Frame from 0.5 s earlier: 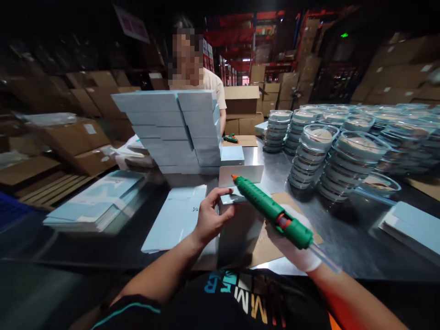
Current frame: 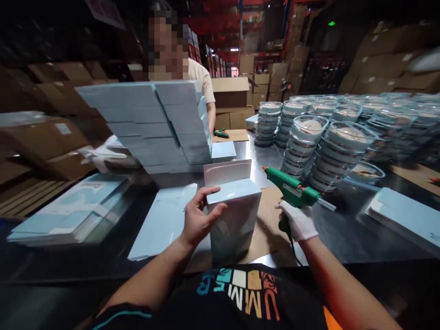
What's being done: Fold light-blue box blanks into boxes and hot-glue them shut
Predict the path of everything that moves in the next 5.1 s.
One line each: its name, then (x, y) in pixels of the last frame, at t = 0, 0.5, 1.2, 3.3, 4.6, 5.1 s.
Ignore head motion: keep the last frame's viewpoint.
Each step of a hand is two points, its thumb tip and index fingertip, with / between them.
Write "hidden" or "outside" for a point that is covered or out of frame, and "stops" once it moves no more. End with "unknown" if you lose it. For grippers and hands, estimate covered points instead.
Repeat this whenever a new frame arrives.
light-blue cardboard box: (233, 213) (243, 216) (237, 216) (227, 198) (245, 208) (235, 221)
green hot glue gun: (294, 191) (289, 212) stops
clear oval beauty case: (309, 127) (309, 127) (309, 127) hidden (289, 168) (275, 186)
left hand: (227, 202)/(219, 192) (231, 204)/(228, 193) (231, 217)/(235, 212) (215, 220)/(207, 208) (226, 234)/(219, 206) (221, 237)/(221, 210)

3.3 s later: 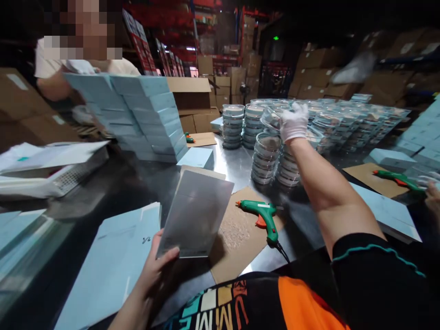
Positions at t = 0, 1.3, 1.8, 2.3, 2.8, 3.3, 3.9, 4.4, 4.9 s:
light-blue cardboard box: (196, 213) (218, 217) (210, 235) (214, 233) (218, 230) (223, 229) (203, 230) (198, 230) (190, 228)
green hot glue gun: (263, 216) (263, 216) (263, 216) (263, 216) (263, 216) (263, 216) (263, 216) (263, 216) (266, 200)
clear oval beauty case: hidden (247, 180) (247, 195) (247, 210) (224, 201) (222, 224) hidden hidden hidden
left hand: (183, 245)/(172, 230) (199, 254)/(189, 222) (195, 259)/(191, 226) unknown

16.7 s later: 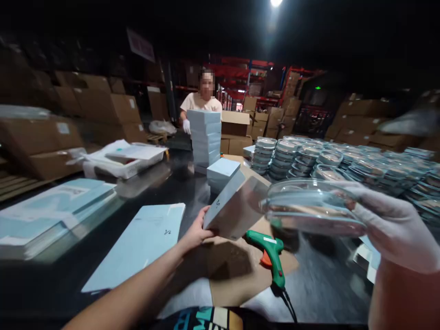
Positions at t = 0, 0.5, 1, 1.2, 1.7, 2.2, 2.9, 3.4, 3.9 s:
light-blue cardboard box: (235, 206) (227, 223) (239, 243) (229, 243) (215, 243) (205, 243) (218, 239) (220, 237) (221, 245)
green hot glue gun: (269, 251) (269, 251) (269, 251) (269, 251) (269, 251) (264, 242) (263, 251) (270, 232) hidden
left hand: (218, 234)/(213, 208) (204, 251)/(201, 221) (208, 278)/(212, 243) (207, 272)/(206, 236) (203, 259)/(203, 232) (196, 259)/(195, 237) (212, 243)/(208, 227) (214, 245)/(209, 228) (207, 245)/(209, 228)

